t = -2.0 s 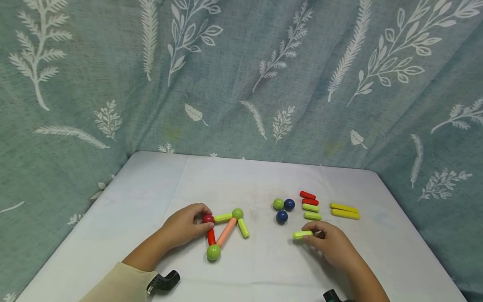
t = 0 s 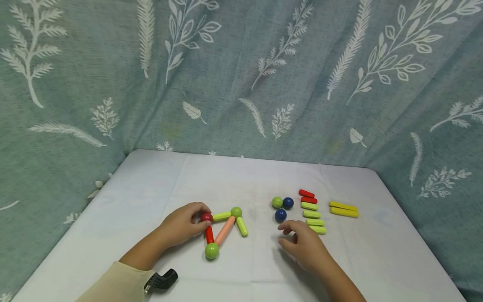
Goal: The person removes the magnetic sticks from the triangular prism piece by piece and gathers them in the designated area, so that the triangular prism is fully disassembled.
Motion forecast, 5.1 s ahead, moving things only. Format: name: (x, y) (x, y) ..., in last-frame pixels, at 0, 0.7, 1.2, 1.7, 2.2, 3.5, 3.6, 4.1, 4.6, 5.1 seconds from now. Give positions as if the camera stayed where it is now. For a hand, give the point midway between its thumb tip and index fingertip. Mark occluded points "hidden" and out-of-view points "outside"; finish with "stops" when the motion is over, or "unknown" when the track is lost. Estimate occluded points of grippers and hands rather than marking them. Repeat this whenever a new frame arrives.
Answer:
short lime green magnetic stick: (241, 226) (242, 225) (249, 217) (249, 221) (251, 223) (290, 239) (295, 239) (314, 238) (317, 235) (317, 233)
right hand: (270, 235) (235, 233) (241, 218) (242, 222) (243, 223) (284, 238) (289, 238) (308, 237) (311, 234) (313, 231)

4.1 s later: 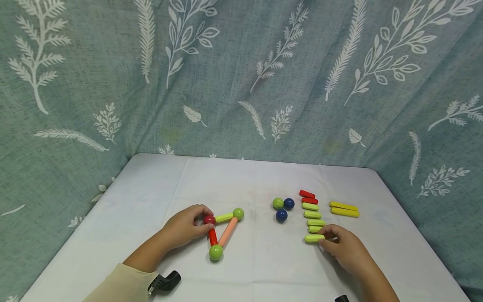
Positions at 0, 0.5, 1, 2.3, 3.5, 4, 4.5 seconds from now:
right hand: (308, 237) (312, 234) (313, 231) (241, 246) (208, 252) (210, 249) (218, 239)

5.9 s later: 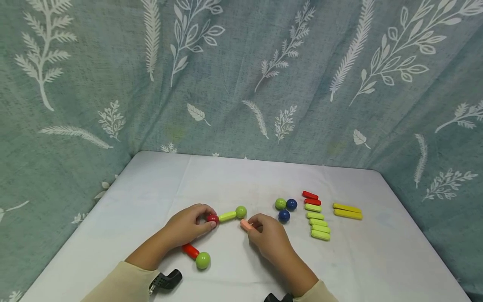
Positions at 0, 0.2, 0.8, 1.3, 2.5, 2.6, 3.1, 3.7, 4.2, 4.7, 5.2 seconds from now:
long peach magnetic stick: (251, 230) (257, 233) (271, 231) (303, 221) (349, 221) stops
green magnetic ball: (203, 260) (203, 260) (203, 260) (203, 260) (203, 260) (203, 260) (203, 260) (205, 261) (224, 238) (230, 226) (237, 235)
short red magnetic stick: (191, 251) (191, 251) (191, 251) (191, 251) (191, 251) (191, 251) (191, 251) (191, 251) (212, 230) (216, 221) (222, 229)
red magnetic ball: (213, 220) (213, 220) (213, 219) (213, 219) (214, 220) (213, 219) (213, 220) (213, 220) (213, 220) (216, 217) (223, 219)
right hand: (238, 227) (243, 229) (254, 227) (286, 218) (336, 216) (337, 216) (256, 238) (191, 264) (211, 238) (218, 225) (225, 234)

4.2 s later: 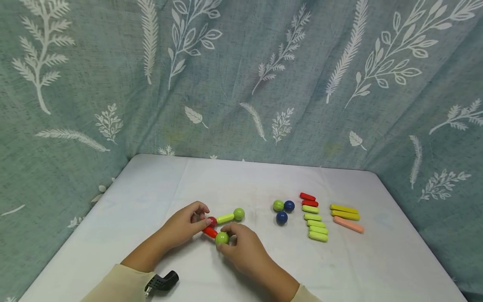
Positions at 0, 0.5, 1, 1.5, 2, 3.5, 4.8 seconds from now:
green magnetic ball: (222, 239) (228, 228) (234, 236) (237, 234) (267, 219) (293, 217) (293, 217)
short red magnetic stick: (210, 232) (214, 223) (220, 231) (218, 228) stops
left hand: (202, 217) (204, 222) (209, 228) (207, 226) stops
right hand: (209, 240) (216, 227) (223, 236) (226, 233) (257, 218) (277, 213) (217, 227)

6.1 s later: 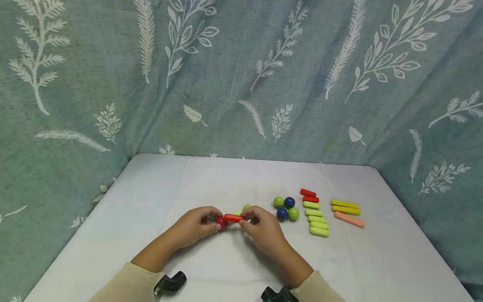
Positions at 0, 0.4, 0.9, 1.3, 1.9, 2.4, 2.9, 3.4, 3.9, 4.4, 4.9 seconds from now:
short red magnetic stick: (234, 218) (242, 211) (276, 194) (303, 185) (310, 187) stops
green magnetic ball: (247, 209) (250, 221) (251, 222) (251, 222) (251, 222) (251, 222) (251, 222) (251, 222) (252, 222) (253, 224) (255, 224)
short lime green magnetic stick: (237, 215) (237, 222) (237, 223) (237, 223) (237, 223) (237, 223) (237, 223) (237, 223) (237, 223) (238, 227) (238, 227)
right hand: (231, 219) (239, 212) (272, 194) (298, 186) (306, 189) (306, 192) (301, 187) (254, 210) (235, 224) stops

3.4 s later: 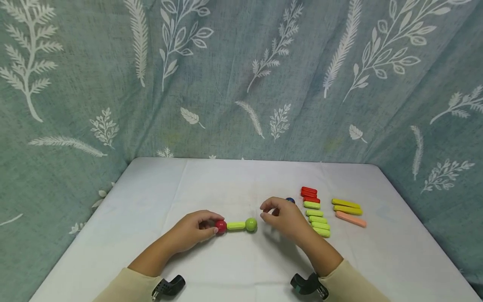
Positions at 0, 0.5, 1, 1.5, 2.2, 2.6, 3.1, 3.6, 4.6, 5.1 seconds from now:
green magnetic ball: (251, 225) (251, 224) (252, 226) (255, 227) (269, 231) (288, 228) (296, 226) stops
right hand: (253, 212) (234, 227) (236, 230) (236, 229) (255, 230) (274, 227) (283, 226) (283, 223) (228, 233) (229, 231)

